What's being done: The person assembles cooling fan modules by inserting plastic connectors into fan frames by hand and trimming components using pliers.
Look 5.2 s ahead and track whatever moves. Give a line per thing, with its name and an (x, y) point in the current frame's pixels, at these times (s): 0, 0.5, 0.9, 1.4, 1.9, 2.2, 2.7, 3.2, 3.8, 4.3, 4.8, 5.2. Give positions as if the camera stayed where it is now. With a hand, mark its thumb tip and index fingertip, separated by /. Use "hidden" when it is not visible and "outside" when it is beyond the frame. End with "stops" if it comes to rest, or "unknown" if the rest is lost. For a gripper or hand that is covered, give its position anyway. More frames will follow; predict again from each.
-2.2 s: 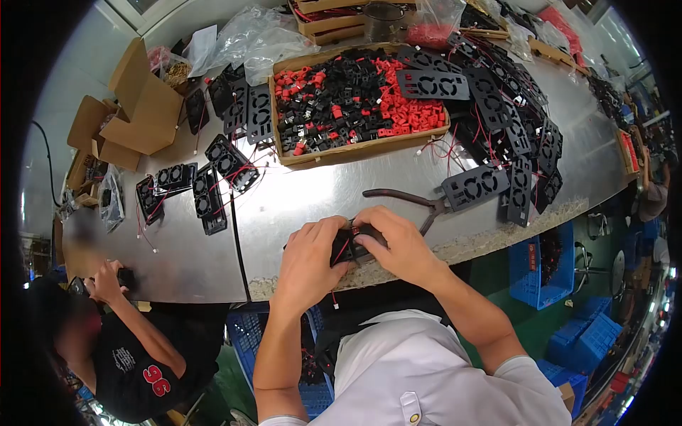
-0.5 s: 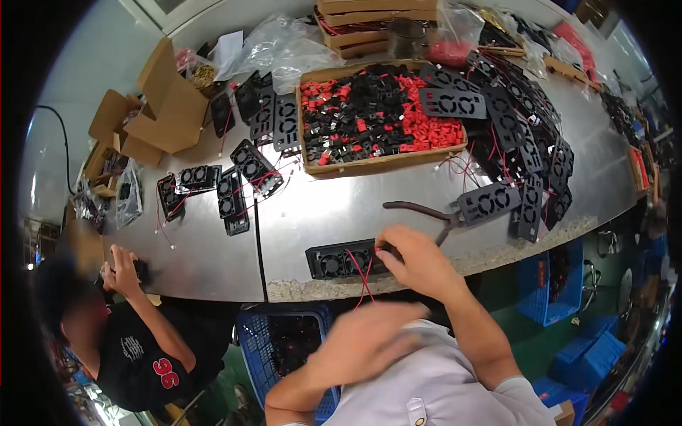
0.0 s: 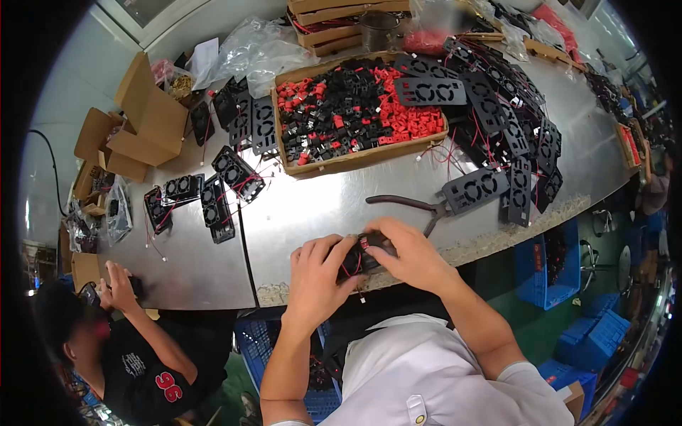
small red plastic connector cap: hidden hidden hidden hidden hidden hidden hidden (379, 109) (363, 240) (364, 240) (362, 239) (367, 234)
right hand: (374, 249)/(370, 233) (378, 242)/(371, 231) (370, 248)/(366, 237) (377, 245)/(374, 232) (370, 246)/(368, 235) (371, 248)/(369, 234) (374, 228)/(370, 211) (385, 122)/(385, 116) (371, 245)/(368, 234) (371, 245)/(367, 234) (367, 250)/(364, 238) (375, 239)/(372, 228)

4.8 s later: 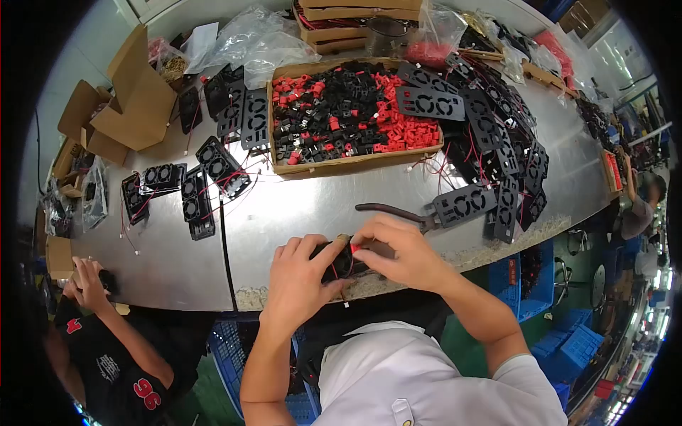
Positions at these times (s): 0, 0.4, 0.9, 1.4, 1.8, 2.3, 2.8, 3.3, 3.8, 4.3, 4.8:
small red plastic connector cap: (354, 248) (358, 242) (355, 247) (355, 247) (356, 255) (355, 244) (384, 231) (390, 228) (358, 244) stops
right hand: (358, 259)/(356, 247) (366, 249)/(364, 237) (359, 254)/(359, 243) (358, 254)/(358, 241) (362, 263)/(360, 248) (366, 264)/(361, 253) (389, 241)/(390, 227) (390, 236)/(394, 224) (364, 250)/(368, 241) stops

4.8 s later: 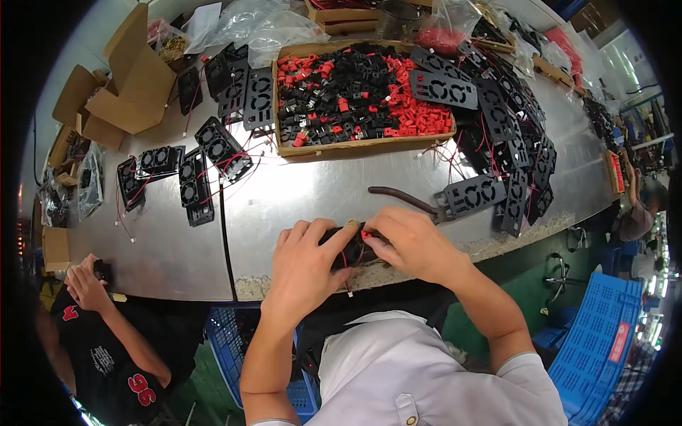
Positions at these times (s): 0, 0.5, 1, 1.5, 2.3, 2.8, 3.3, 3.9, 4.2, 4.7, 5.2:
small red plastic connector cap: (364, 234) (366, 235) (365, 234) (366, 235) (392, 223) (390, 224) (374, 233) (372, 234) (373, 235) (394, 215) hidden
right hand: (371, 242)/(373, 230) (372, 242)/(376, 230) (369, 240)/(373, 230) (372, 244)/(373, 231) (398, 230)/(400, 220) (396, 230)/(399, 220) (381, 242)/(380, 229) (380, 244)/(381, 230) (381, 244)/(381, 231) (405, 224)/(398, 205) (382, 240)/(369, 225)

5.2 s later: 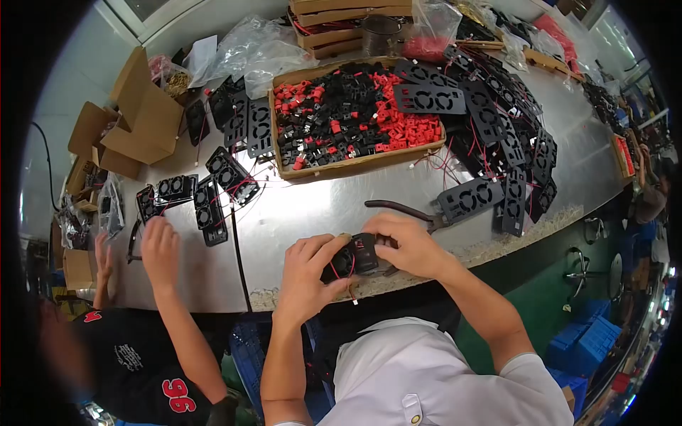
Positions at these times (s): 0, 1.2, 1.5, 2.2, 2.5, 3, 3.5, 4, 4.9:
black dual-fan frame with red wires: (341, 259) (306, 248) stops
brown-handled pliers: (426, 218) (426, 218) (426, 218) (409, 226) (421, 220) (405, 234) (419, 217) (412, 230) (418, 235)
red connector with metal prongs: (360, 244) (373, 259) (367, 261) (364, 268) (381, 255) (378, 269) (361, 256) (364, 261) (376, 271)
left hand: (352, 280)/(347, 238) (373, 268)/(364, 251) (366, 273)/(357, 257) (368, 272)/(371, 253) (383, 266)/(387, 247) (381, 276)/(386, 254) (359, 265)/(357, 248) (365, 270)/(360, 253) (374, 278)/(372, 260)
right hand: (378, 250)/(365, 236) (383, 257)/(375, 253) (382, 259)/(379, 256) (408, 218)/(401, 196) (410, 218)/(407, 181) (396, 259)/(395, 185) (441, 200)/(427, 151) (459, 206)/(428, 169) (459, 180)/(431, 185)

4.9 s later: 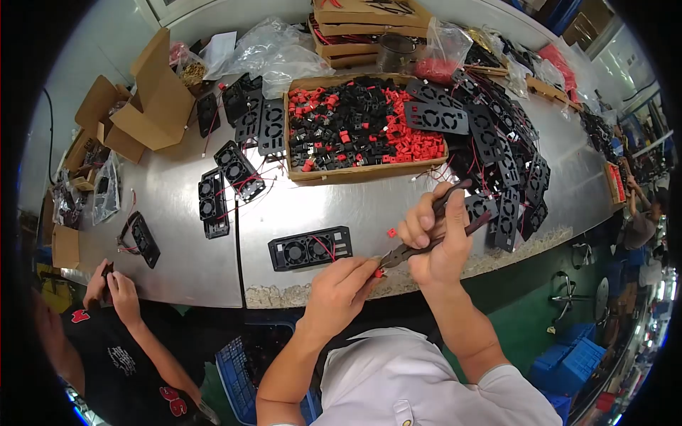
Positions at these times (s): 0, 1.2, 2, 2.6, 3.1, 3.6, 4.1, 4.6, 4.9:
brown-handled pliers: (422, 240) (419, 242) (421, 243) (424, 244) (450, 213) (407, 257) (417, 255) (426, 233) (426, 233)
red connector with metal prongs: (378, 273) (369, 267) (373, 267) (374, 264) (350, 265) (344, 258) (374, 244) (423, 235) (431, 236)
left hand: (376, 280)/(376, 261) (367, 274)/(369, 255) (375, 273)/(372, 256) (376, 271)/(372, 253) (353, 273)/(349, 257) (342, 270)/(335, 252) (364, 255)/(365, 239) (390, 242)/(400, 223) (393, 242)/(399, 229)
right hand: (464, 191)/(438, 194) (461, 206)/(436, 193) (465, 203)/(441, 193) (468, 205)/(448, 199) (454, 222)/(451, 166) (383, 274)/(401, 208) (394, 274)/(410, 212) (422, 242)/(421, 228) (427, 244)/(426, 233)

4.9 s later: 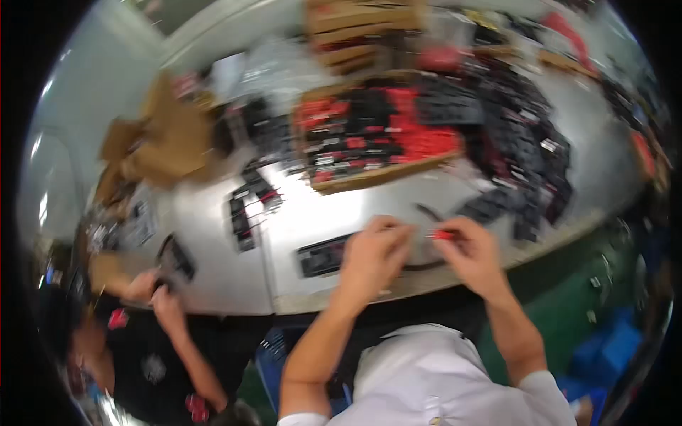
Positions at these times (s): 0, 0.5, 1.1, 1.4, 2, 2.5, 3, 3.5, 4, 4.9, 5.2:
black dual-fan frame with red wires: (328, 256) (328, 256) (328, 256) (328, 256) (328, 256) (328, 256) (328, 256) (328, 256) (344, 253) stops
red connector with metal prongs: (442, 234) (347, 240) (274, 241) (271, 243) (298, 249) (345, 256) (393, 259) (431, 248) (394, 237) (357, 260) (373, 265)
small red plastic connector cap: hidden hidden (273, 245) (275, 247) (302, 251) (344, 256) (387, 257) (389, 241) hidden hidden hidden
left hand: (404, 244)/(410, 230) (306, 263)/(304, 250) (270, 254)/(261, 240) (272, 258)/(263, 245) (298, 259)/(281, 233) (341, 263)/(332, 241) (381, 267)/(382, 247) (368, 263)/(374, 225) (350, 277)/(351, 231) (339, 251)/(330, 219) (350, 257)/(326, 218)
right hand: (439, 242)/(438, 231) (343, 251)/(340, 234) (275, 249)/(266, 235) (273, 251)/(263, 238) (298, 258)/(296, 245) (350, 267)/(349, 252) (397, 268)/(395, 256) (429, 258)/(426, 240) (391, 249)/(387, 235) (360, 267)/(359, 256) (373, 273)/(371, 257)

